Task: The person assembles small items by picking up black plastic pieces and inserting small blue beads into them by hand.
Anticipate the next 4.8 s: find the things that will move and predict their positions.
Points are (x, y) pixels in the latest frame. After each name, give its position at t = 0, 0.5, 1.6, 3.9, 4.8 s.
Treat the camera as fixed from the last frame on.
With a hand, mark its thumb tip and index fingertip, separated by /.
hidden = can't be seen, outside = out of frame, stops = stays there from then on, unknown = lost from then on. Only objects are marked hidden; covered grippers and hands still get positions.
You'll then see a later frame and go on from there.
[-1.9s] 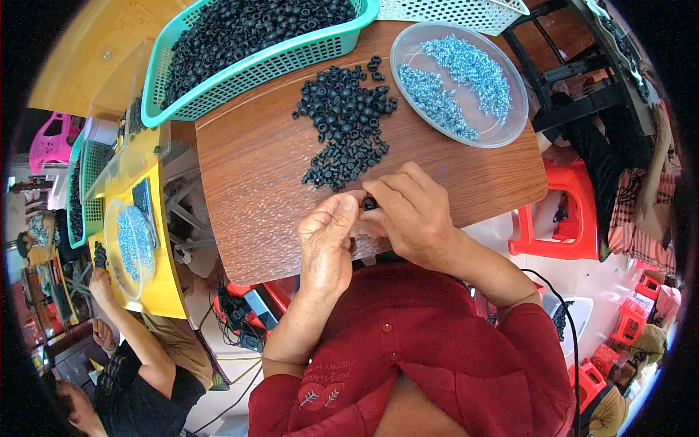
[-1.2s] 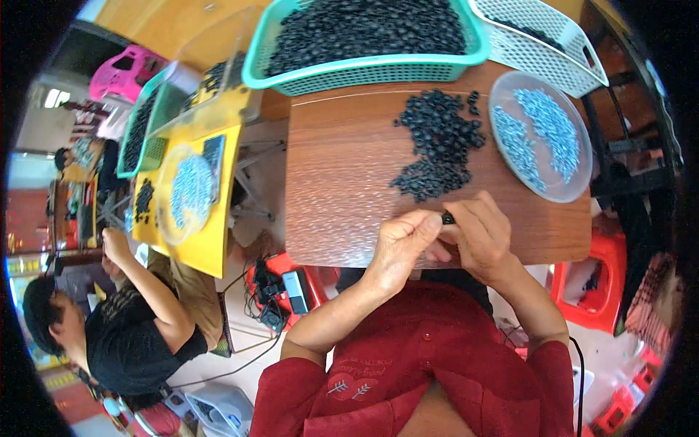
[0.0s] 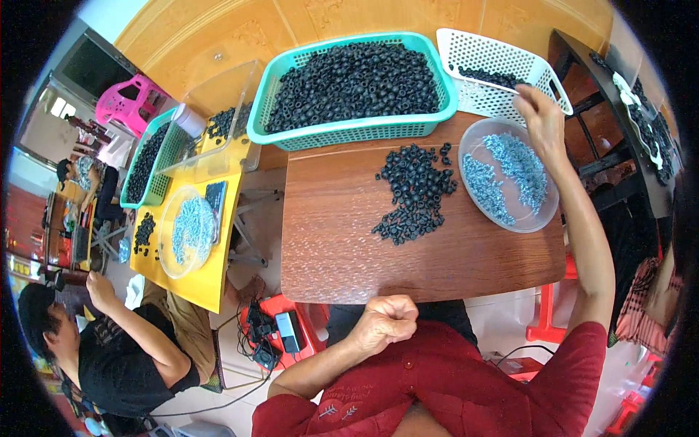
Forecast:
left hand: (414, 328)/(405, 324) (247, 223)/(252, 247) (332, 319)/(328, 331) (348, 203)/(350, 182) (378, 193)/(385, 179)
right hand: (518, 103)/(520, 92) (503, 212)/(503, 204) (480, 329)/(480, 324) (472, 308)/(467, 304) (451, 308)/(453, 294)

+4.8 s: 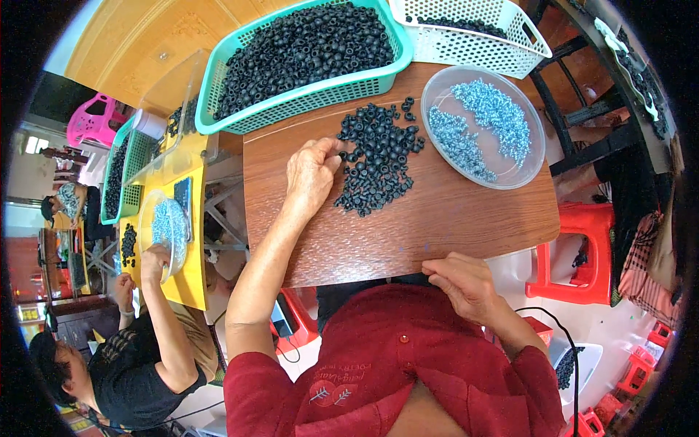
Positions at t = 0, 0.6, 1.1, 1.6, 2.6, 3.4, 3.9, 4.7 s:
black round plastic piece: (343, 156) (347, 182) (372, 204) (373, 222) (404, 255) (408, 252) (407, 245) (406, 234)
left hand: (338, 163)/(343, 147) (342, 181)/(346, 175) (364, 206)/(366, 191) (369, 227)/(372, 213) (402, 260)/(404, 250) (406, 255)/(408, 248) unknown
right hand: (430, 282)/(429, 267) (411, 228)/(406, 214) (389, 208)/(383, 194) (388, 206)/(389, 198) (515, 149)/(513, 143) (487, 143)/(481, 138) (481, 141)/(477, 136) (416, 239)/(412, 226)

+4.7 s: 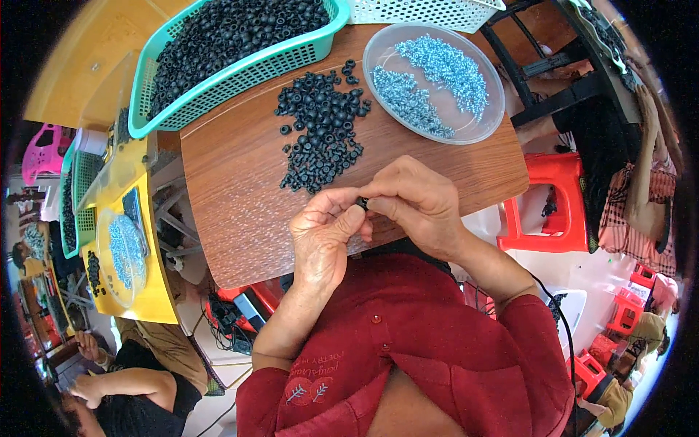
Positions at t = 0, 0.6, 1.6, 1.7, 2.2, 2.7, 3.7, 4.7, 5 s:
black round plastic piece: (362, 203) (330, 194) (343, 207) (343, 209) (339, 220) (342, 233) (295, 213) (339, 199) (341, 197)
small blue bead: (362, 200) (330, 194) (343, 207) (344, 209) (339, 220) (342, 233) (296, 211) hidden hidden
left hand: (357, 210)/(357, 196) (320, 198)/(327, 188) (336, 215)/(345, 202) (335, 216)/(344, 203) (330, 226)/(340, 214) (337, 240)/(343, 226) (287, 220)/(294, 208) (335, 203)/(334, 189) (337, 203)/(336, 189)
right hand: (373, 207)/(366, 194) (360, 191)/(345, 163) (217, 54)/(204, 57) (224, 56)/(222, 61) (231, 34)/(222, 34) (330, 127)/(321, 124) (288, 155)/(286, 149) (350, 202)/(343, 190) (354, 197)/(348, 188)

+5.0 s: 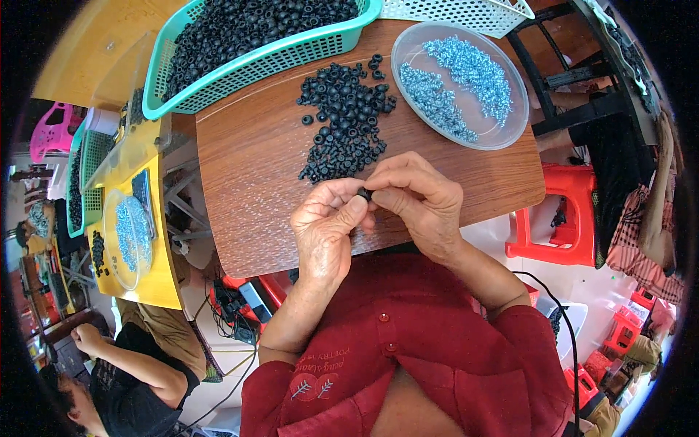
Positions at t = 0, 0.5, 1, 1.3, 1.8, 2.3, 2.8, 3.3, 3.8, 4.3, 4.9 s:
black round plastic piece: (364, 194) (364, 194) (373, 188) (376, 187) (378, 186) (378, 186) (381, 190) (382, 187) (382, 190) (394, 189) hidden
small black plastic insert: (369, 193) (371, 191) (381, 186) (383, 184) (385, 181) (384, 185) hidden hidden hidden hidden hidden
left hand: (359, 200)/(359, 185) (360, 199)/(359, 186) (368, 192)/(369, 182) (369, 191)/(369, 181) (372, 190)/(372, 180) (373, 190)/(373, 177) (376, 193)/(377, 181) (373, 183)/(375, 174) (373, 189)/(381, 191) (385, 186)/(398, 191) (292, 128)/(288, 117)
right hand: (377, 196)/(373, 186) (377, 195)/(372, 183) (386, 191)/(383, 180) (388, 188)/(387, 178) (390, 186)/(388, 174) (388, 189)/(389, 181) (388, 193)/(386, 183) (381, 204)/(382, 169) (383, 201)/(379, 170) (397, 202)/(396, 173) outside

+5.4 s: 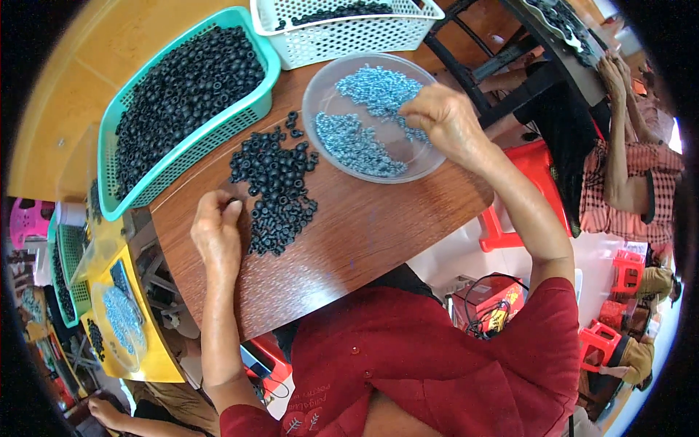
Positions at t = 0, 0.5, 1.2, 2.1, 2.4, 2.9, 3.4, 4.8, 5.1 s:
black round plastic piece: (235, 200) (325, 260) (347, 260) (351, 255) (342, 245) (338, 247) (357, 246) (316, 273) (320, 285)
small blue bead: hidden hidden hidden hidden (373, 132) (384, 169) (396, 214) (316, 269) (321, 281)
left hand: (233, 207)/(227, 200) (322, 266)/(314, 250) (344, 266)/(343, 253) (351, 261)/(348, 248) (340, 252)/(341, 237) (338, 253)/(332, 234) (354, 253)/(348, 234) (319, 275)/(316, 262) (321, 288)/(321, 278)
right hand: (409, 120)/(406, 113) (431, 137)/(426, 131) (400, 136)/(396, 131) (384, 129)/(380, 125) (384, 141)/(380, 134) (482, 91)/(477, 81) (405, 219)/(403, 206) (430, 164)/(426, 140) (362, 198)/(344, 185)

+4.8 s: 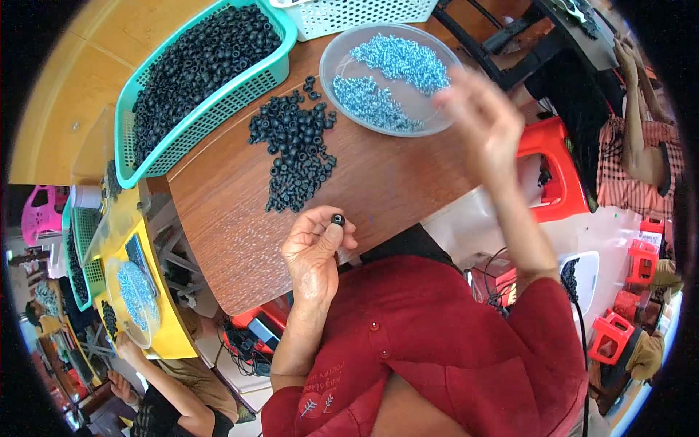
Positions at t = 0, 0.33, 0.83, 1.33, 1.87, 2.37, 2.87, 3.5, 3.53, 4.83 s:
black round plastic piece: (337, 220) (343, 234) (343, 240) (338, 244) (338, 241) (346, 234) (349, 211) (348, 204) stops
small black plastic insert: hidden hidden hidden (341, 164) (346, 168) (353, 180) (361, 195) (357, 202) (357, 202) (359, 192)
small blue bead: (337, 219) (342, 233) (343, 240) (338, 243) (338, 240) (346, 233) (349, 211) (348, 203) stops
left hand: (340, 225)/(338, 212) (342, 239)/(342, 231) (342, 245)/(342, 233) (336, 252)/(338, 239) (335, 247)/(338, 235) (345, 239)/(346, 229) (348, 218)/(347, 207) (346, 211)/(343, 196) stops
right hand: (452, 112)/(447, 91) (386, 141)/(369, 124) (355, 158)/(338, 139) (351, 167)/(344, 157) (355, 171)/(352, 164) (360, 182)/(363, 174) (367, 199)/(363, 191) stops

